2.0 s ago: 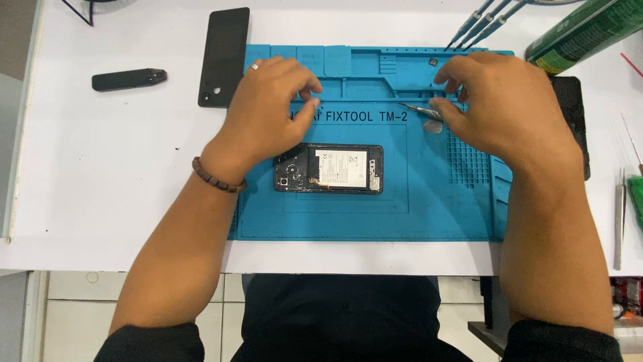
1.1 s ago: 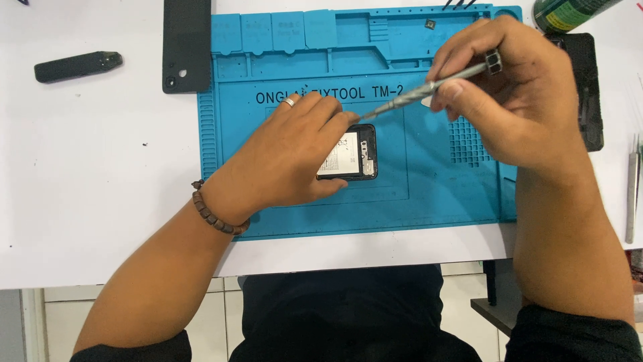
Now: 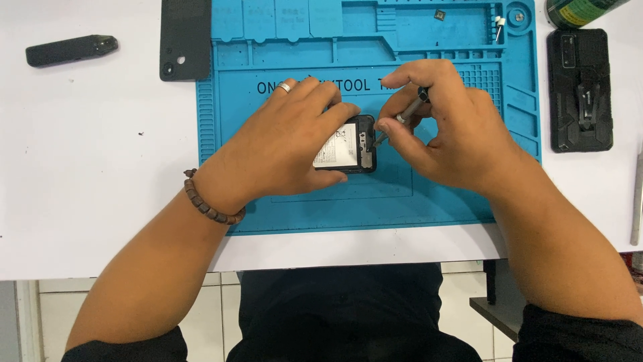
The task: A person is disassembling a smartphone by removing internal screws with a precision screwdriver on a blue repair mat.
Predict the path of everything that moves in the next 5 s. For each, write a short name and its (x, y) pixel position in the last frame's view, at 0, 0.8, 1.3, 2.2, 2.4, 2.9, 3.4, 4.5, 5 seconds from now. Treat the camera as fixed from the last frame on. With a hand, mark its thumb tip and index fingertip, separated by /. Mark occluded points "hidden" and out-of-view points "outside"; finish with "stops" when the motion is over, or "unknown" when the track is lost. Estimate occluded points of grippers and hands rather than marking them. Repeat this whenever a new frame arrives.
silver precision screwdriver: (404, 116) (389, 138) (396, 131) (389, 140) (396, 134) (399, 133) (402, 129) (405, 128) (424, 102)
left hand: (342, 181)/(353, 115) (346, 182)/(357, 116) (344, 183)/(355, 116) (344, 182)/(356, 119) (344, 181)/(356, 115) (343, 183)/(357, 114) (344, 181)/(358, 114) (346, 182)/(356, 115) (346, 115)/(337, 120)
right hand: (387, 123)/(395, 81) (394, 143)/(388, 130) (384, 138)/(393, 115) (363, 152)/(388, 119) (379, 137)/(391, 120) (374, 137)/(394, 114) (369, 141)/(397, 112) (396, 139)/(401, 115) (411, 109)/(448, 79)

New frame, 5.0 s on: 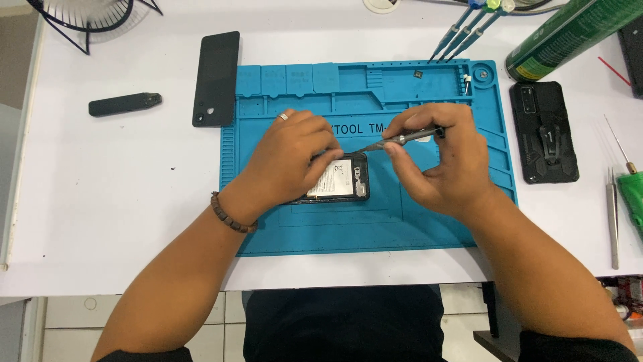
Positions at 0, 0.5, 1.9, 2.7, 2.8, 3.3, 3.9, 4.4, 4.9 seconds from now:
silver precision screwdriver: (398, 141) (399, 141) (375, 168) (370, 166) (382, 162) (369, 168) stops
left hand: (341, 152)/(334, 156) (315, 127)/(310, 130) (342, 206)/(349, 162) (346, 208)/(355, 159) (344, 210)/(355, 159) (344, 208)/(353, 161) (341, 209)/(353, 178) (343, 208)/(353, 183) (342, 208)/(350, 178)
right hand: (389, 146)/(413, 124) (387, 149)/(406, 120) (366, 169)/(370, 157) (356, 189)/(371, 154) (356, 168)/(380, 149) (366, 184)/(365, 157) (377, 175)/(363, 165) (367, 176)/(366, 170) (363, 175)/(372, 167)

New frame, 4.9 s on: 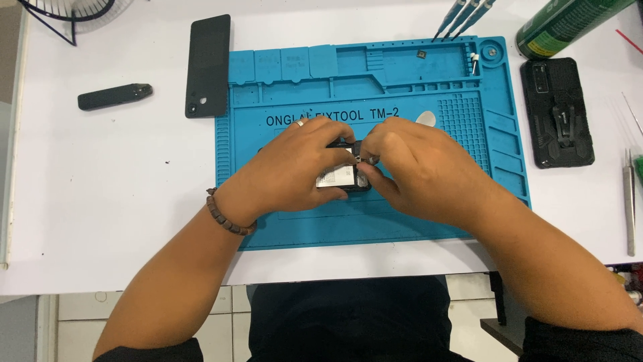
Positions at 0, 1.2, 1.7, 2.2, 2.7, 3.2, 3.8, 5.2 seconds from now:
silver precision screwdriver: (370, 159) (377, 155) (378, 153) (436, 106) (402, 133) (389, 153) (385, 155) (378, 162)
left hand: (343, 199)/(351, 167) (346, 199)/(351, 164) (352, 184)/(350, 163) (313, 118)/(312, 119) (306, 110)/(311, 107) (343, 199)/(359, 144) (341, 193)/(356, 140) (346, 198)/(357, 183)
right hand: (364, 164)/(373, 155) (359, 162)/(381, 146) (375, 167)/(373, 146) (423, 108)/(463, 94) (388, 140)/(404, 113) (379, 162)/(382, 141) (372, 161)/(379, 145) (378, 167)/(378, 158)

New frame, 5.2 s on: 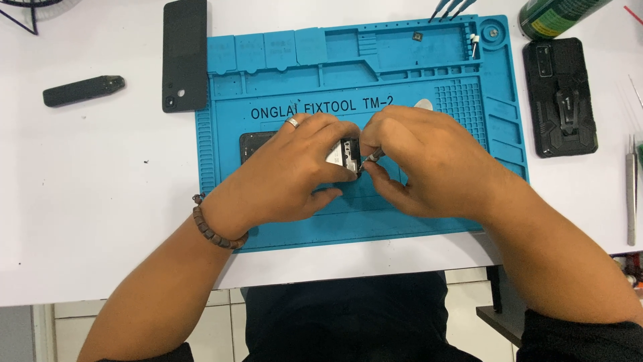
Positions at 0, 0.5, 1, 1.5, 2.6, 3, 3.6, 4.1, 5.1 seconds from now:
left hand: (339, 196)/(350, 180) (342, 197)/(352, 178) (343, 199)/(353, 180) (344, 200)/(355, 178) (345, 201)/(353, 179) (346, 202)/(353, 180) (346, 202)/(354, 176) (342, 193)/(349, 162) (343, 190)/(353, 147)

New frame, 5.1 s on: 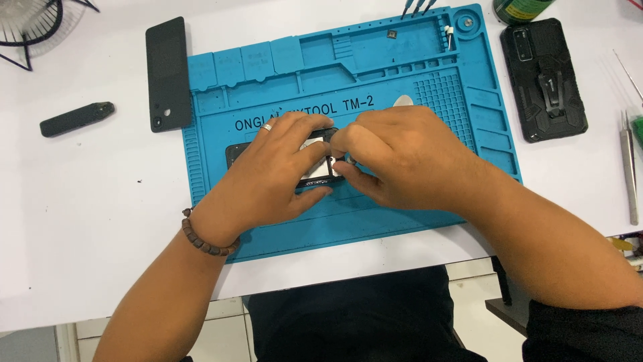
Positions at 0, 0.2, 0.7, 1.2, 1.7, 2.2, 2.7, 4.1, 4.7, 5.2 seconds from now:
silver precision screwdriver: (348, 159) (344, 160) (348, 158) (346, 162) (344, 161) (345, 167) (344, 164) (355, 156) (387, 116) (358, 145)
left hand: (328, 192)/(332, 149) (327, 189)/(331, 148) (328, 188)/(331, 152) (328, 187)/(328, 151) (327, 188)/(328, 151) (328, 188)/(326, 153) (329, 188)/(328, 151) (330, 192)/(333, 147) (269, 112)/(259, 116) (269, 114)/(274, 109)
right hand: (341, 158)/(341, 146) (347, 166)/(335, 153) (348, 163)/(341, 153) (349, 166)/(339, 156) (356, 168)/(338, 156) (351, 171)/(337, 160) (338, 175)/(334, 155) (348, 163)/(350, 157) (375, 113)/(401, 101) (346, 146)/(355, 130)

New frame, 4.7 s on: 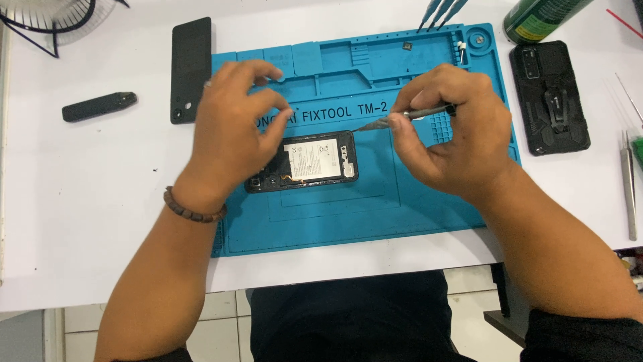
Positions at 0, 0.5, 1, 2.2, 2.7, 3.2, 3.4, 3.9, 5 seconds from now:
silver precision screwdriver: (406, 118) (374, 145) (367, 151) (354, 163) (354, 166) (351, 169) (358, 166) (363, 160) (357, 162)
left hand: (289, 110)/(280, 113) (286, 113)/(291, 109) (321, 149)/(324, 122) (336, 188)/(333, 164) (340, 185)/(334, 162) (337, 187)/(338, 159) (339, 187)/(339, 156) (340, 185)/(333, 187) (340, 183)/(338, 185)
right hand: (394, 114)/(421, 104) (362, 146)/(372, 131) (353, 157)/(360, 143) (340, 171)/(356, 159) (336, 184)/(353, 155) (337, 187)/(347, 163) (344, 167)/(360, 163) (345, 163)/(365, 156) (354, 169)/(356, 157)

